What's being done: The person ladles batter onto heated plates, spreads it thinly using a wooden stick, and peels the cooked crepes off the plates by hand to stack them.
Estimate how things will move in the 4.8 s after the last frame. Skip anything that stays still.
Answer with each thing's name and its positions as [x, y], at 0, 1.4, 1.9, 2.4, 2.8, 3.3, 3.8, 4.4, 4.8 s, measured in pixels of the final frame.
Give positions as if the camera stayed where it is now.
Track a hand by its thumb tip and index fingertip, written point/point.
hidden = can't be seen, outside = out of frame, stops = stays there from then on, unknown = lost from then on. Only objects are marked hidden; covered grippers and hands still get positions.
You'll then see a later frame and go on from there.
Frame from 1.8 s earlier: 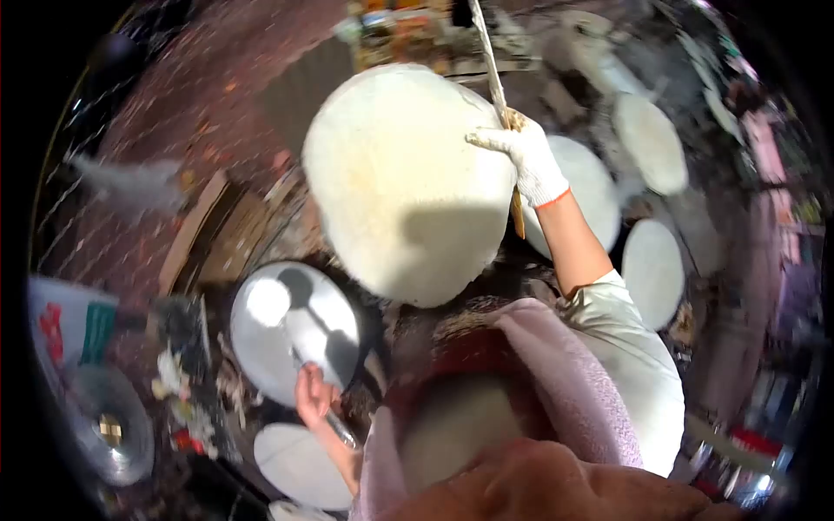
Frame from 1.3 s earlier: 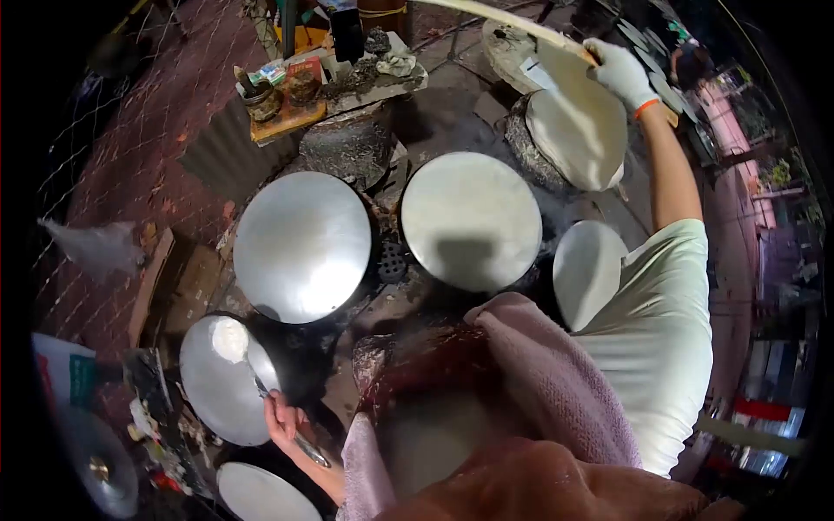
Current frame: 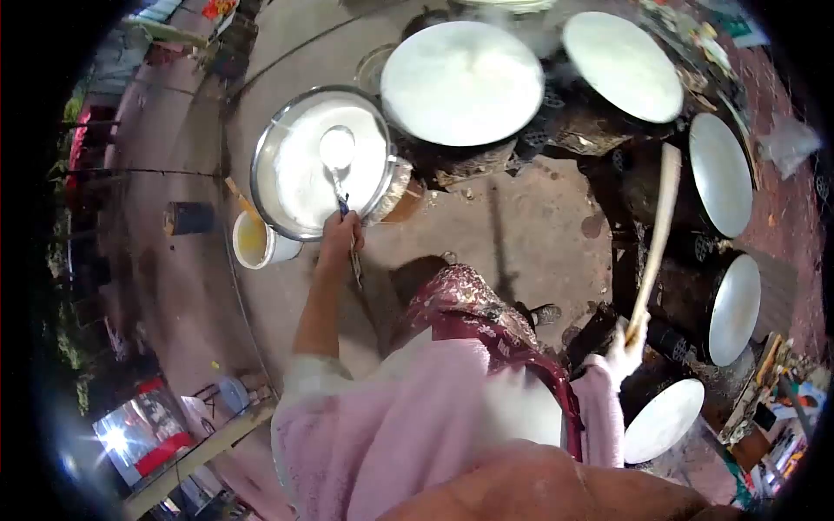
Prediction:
metal ladle: [341, 195] [269, 224] [229, 174] [151, 164] [173, 158] [251, 174] [127, 159] [364, 78] [703, 195]
long flat wooden stick: [657, 241] [368, 268] [496, 230] [481, 206] [501, 211] [495, 211] [488, 207] [554, 221] [675, 301]
left hand: [356, 215]/[358, 223] [263, 240]/[273, 245] [223, 176]/[231, 176] [150, 171]/[161, 166] [184, 166]/[197, 170] [241, 183]/[246, 184] [129, 177]/[144, 172] [348, 92]/[357, 107] [694, 179]/[697, 201]
right hand: [624, 330]/[647, 319] [428, 343]/[432, 316] [498, 315]/[516, 294] [490, 288]/[508, 267] [504, 289]/[522, 271] [501, 290]/[520, 272] [494, 286]/[513, 269] [532, 300]/[553, 291] [634, 349]/[647, 349]

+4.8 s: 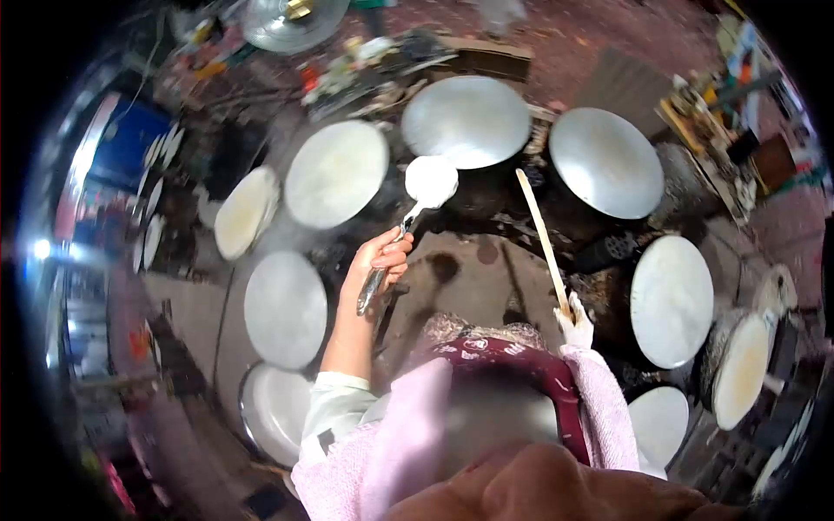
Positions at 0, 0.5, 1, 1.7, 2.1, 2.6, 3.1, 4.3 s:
metal ladle: [409, 221] [508, 87] [432, 63] [387, 102] [378, 127] [390, 129] [388, 135] [421, 144]
long flat wooden stick: [545, 244] [551, 114] [508, 105] [501, 98] [492, 91] [471, 96] [473, 105] [479, 123]
left hand: [393, 225]/[407, 235] [508, 91]/[514, 101] [442, 87]/[435, 80] [396, 121]/[398, 126] [391, 144]/[392, 151] [405, 145]/[407, 153] [405, 150]/[407, 157] [420, 166]/[413, 166]
right hand: [558, 310]/[572, 295] [565, 170]/[577, 161] [511, 144]/[520, 145] [518, 133]/[521, 135] [520, 120]/[519, 122] [516, 114]/[515, 119] [530, 107]/[523, 108] [535, 122]/[528, 125]

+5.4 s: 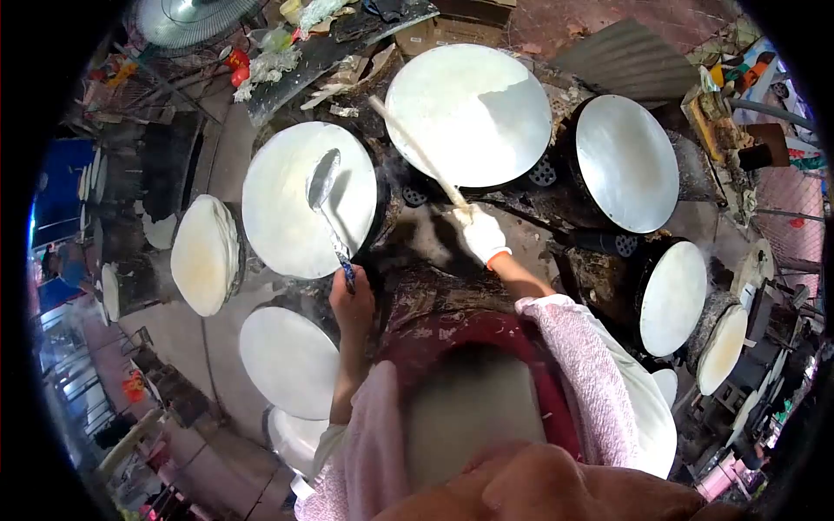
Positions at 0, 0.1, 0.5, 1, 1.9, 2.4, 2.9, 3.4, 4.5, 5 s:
metal ladle: [335, 232] [342, 228] [394, 225] [413, 205] [477, 103] [471, 121] [462, 97] [663, 142] [596, 112] [575, 114]
long flat wooden stick: [421, 156] [467, 137] [498, 138] [518, 105] [549, 124] [512, 150] [522, 131] [673, 202] [669, 171] [673, 167]
left hand: [359, 270]/[362, 274] [370, 263]/[373, 267] [424, 258]/[425, 263] [442, 244]/[440, 246] [488, 131]/[485, 141] [481, 134]/[482, 141] [444, 109]/[452, 117] [657, 149]/[653, 163] [590, 141]/[583, 145] [576, 146]/[571, 151]
right hand: [463, 207]/[471, 208] [494, 199]/[501, 204] [545, 193]/[549, 194] [556, 157]/[565, 142] [571, 170]/[565, 166] [528, 198]/[524, 192] [527, 191]/[524, 183] [649, 249]/[651, 245] [659, 218]/[660, 217] [669, 215]/[667, 210]

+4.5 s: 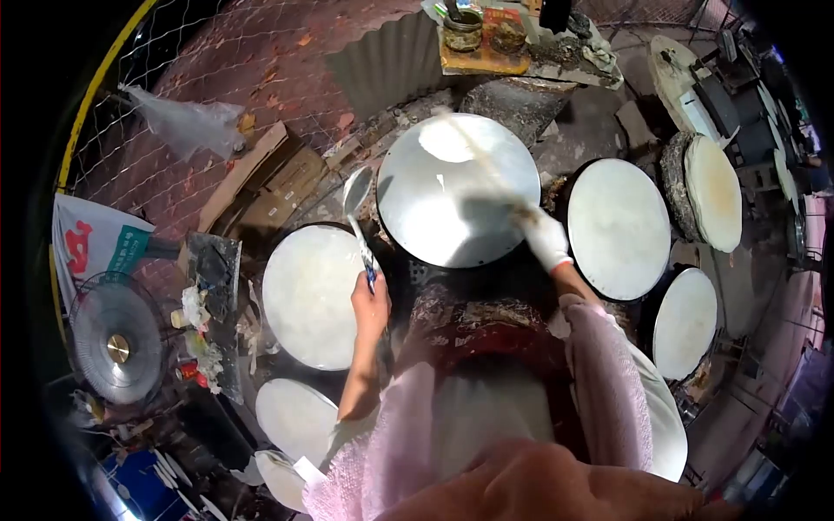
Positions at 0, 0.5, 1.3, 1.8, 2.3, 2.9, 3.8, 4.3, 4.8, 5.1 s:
metal ladle: [361, 241] [348, 272] [370, 300] [367, 281] [401, 261] [368, 297] [386, 337] [415, 335] [412, 344] [423, 315]
long flat wooden stick: [485, 163] [488, 149] [457, 144] [450, 175] [461, 199] [410, 228] [470, 233] [510, 215] [471, 138] [533, 204]
left hand: [379, 273]/[380, 280] [372, 296]/[375, 302] [398, 320]/[402, 327] [389, 300]/[386, 307] [413, 292]/[403, 296] [394, 334]/[390, 332] [409, 364]/[409, 366] [442, 363]/[441, 366] [446, 372]/[441, 376] [450, 348]/[449, 352]
right hand: [516, 220]/[521, 210] [526, 199]/[523, 191] [521, 171]/[512, 167] [515, 168]/[512, 168] [527, 191]/[520, 190] [445, 281]/[444, 283] [516, 270]/[516, 269] [539, 255]/[545, 237] [515, 168]/[517, 149] [558, 244]/[551, 240]

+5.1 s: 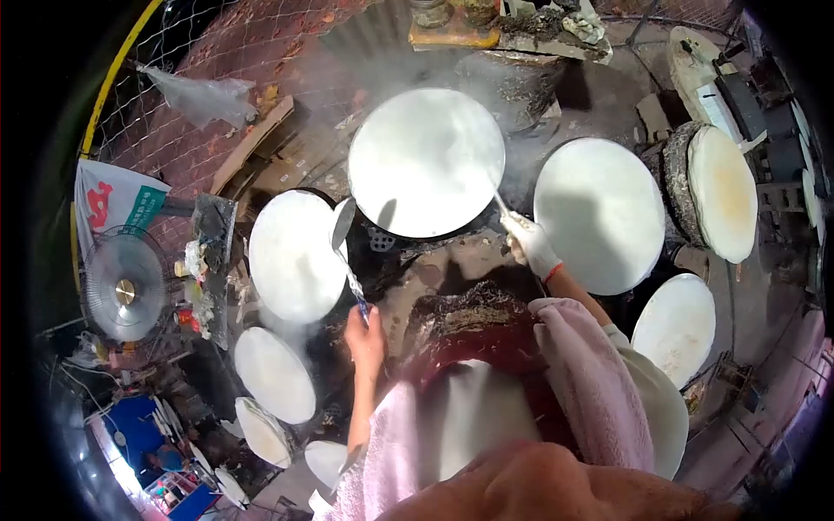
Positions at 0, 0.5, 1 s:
metal ladle: [351, 274] [358, 256] [391, 157]
long flat wooden stick: [485, 176] [494, 169] [478, 204]
left hand: [372, 309]/[372, 313] [379, 291]/[378, 294] [401, 172]/[400, 183]
right hand: [509, 219]/[505, 216] [522, 219]/[519, 210] [494, 251]/[496, 243]

